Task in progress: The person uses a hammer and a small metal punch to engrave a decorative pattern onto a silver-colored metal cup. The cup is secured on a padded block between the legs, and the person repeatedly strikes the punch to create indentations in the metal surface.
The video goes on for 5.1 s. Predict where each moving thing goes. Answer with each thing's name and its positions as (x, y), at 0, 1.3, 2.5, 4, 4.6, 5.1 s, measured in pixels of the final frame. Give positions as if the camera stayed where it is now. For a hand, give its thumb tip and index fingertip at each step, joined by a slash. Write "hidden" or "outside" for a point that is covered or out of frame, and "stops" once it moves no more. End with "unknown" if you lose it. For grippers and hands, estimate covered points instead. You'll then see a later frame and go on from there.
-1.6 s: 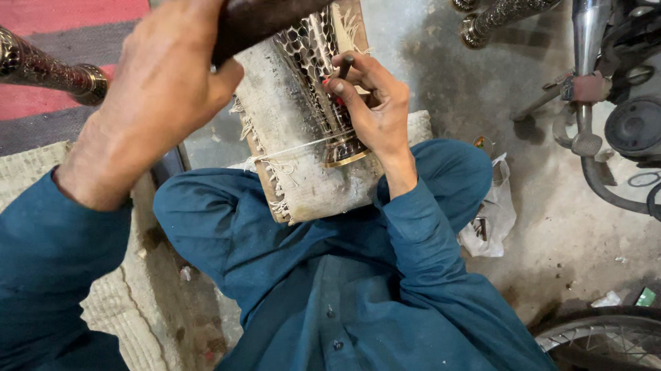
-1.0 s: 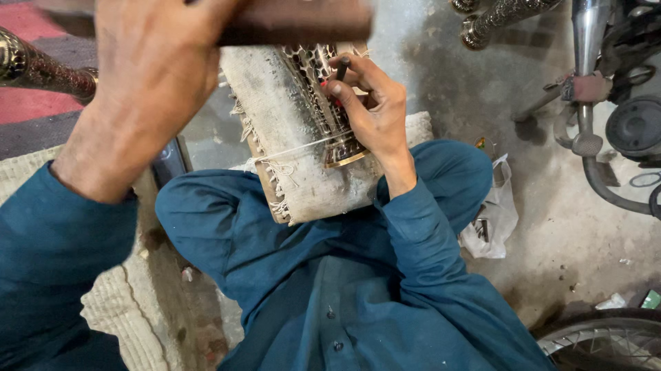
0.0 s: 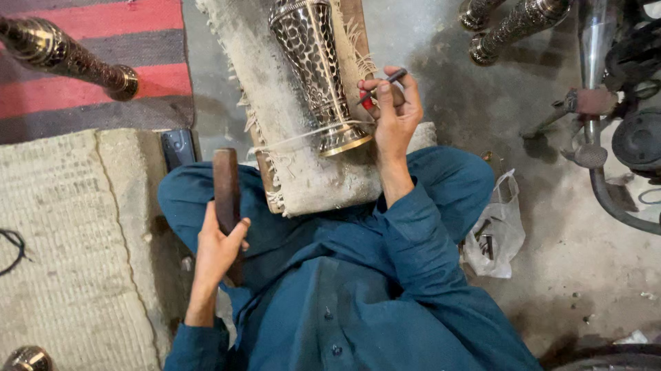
dark wooden mallet stick: (228, 214) (195, 180) (220, 183) (251, 28) (238, 36) (204, 33)
small metal punch: (382, 87) (371, 92) (377, 90) (345, 74) (343, 74) (340, 77)
left hand: (248, 219)/(233, 202) (214, 185)/(190, 160) (237, 193)/(216, 168) (224, 46)/outside (208, 37)/(258, 1) (214, 40)/(252, 3)
right hand: (383, 72)/(386, 56) (368, 88)/(376, 74) (372, 89)/(378, 75) (336, 82)/(342, 65) stops

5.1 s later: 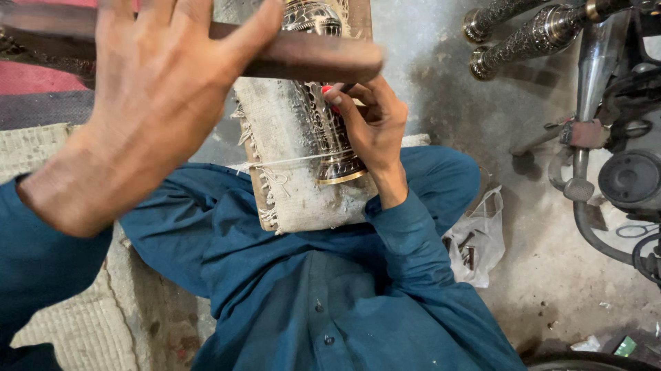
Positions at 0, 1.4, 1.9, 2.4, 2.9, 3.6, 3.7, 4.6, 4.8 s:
dark wooden mallet stick: (201, 46) (257, 26) (191, 12) (238, 34) (209, 33) (237, 32) (203, 30) (212, 14) (203, 4)
small metal punch: (342, 90) (349, 82) (352, 80) (346, 92) (343, 96) stops
left hand: (212, 52)/(258, 19) (236, 60)/outside (227, 14)/outside (229, 57)/outside (230, 38)/outside (235, 26)/(272, 0) (232, 25)/(273, 4) (231, 38)/(270, 1) (229, 26)/outside
right hand: (336, 94)/(344, 73) (338, 89)/(346, 70) (344, 87)/(347, 68) (336, 98)/(344, 80) (333, 101)/(341, 79) (333, 103)/(341, 82) (331, 101)/(336, 85) (334, 101)/(339, 77) (334, 100)/(339, 77)

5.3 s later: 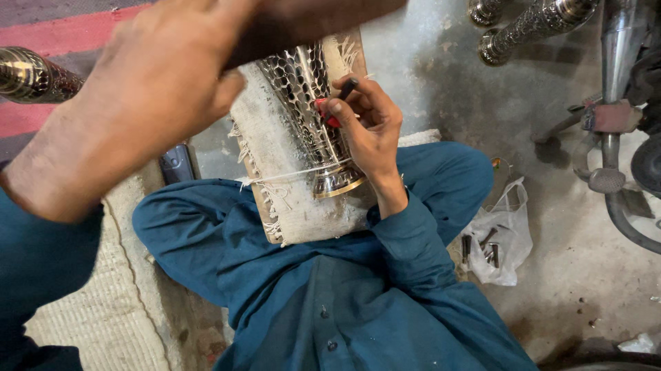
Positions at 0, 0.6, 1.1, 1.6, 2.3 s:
dark wooden mallet stick: (248, 36) (181, 42) (217, 191) (227, 186) (230, 184)
small metal punch: (342, 95) (347, 90) (385, 100) (396, 87) (338, 101)
engraved silver metal cup: (307, 105) (307, 105) (307, 105) (318, 93) (324, 101)
left hand: (218, 49)/(259, 18) (197, 40)/(242, 6) (235, 199)/(224, 154) (396, 173)/(397, 162) (273, 170)/(248, 140)
right hand: (333, 102)/(337, 82) (342, 95)/(340, 87) (387, 97)/(390, 81) (396, 85)/(400, 68) (333, 112)/(332, 86)

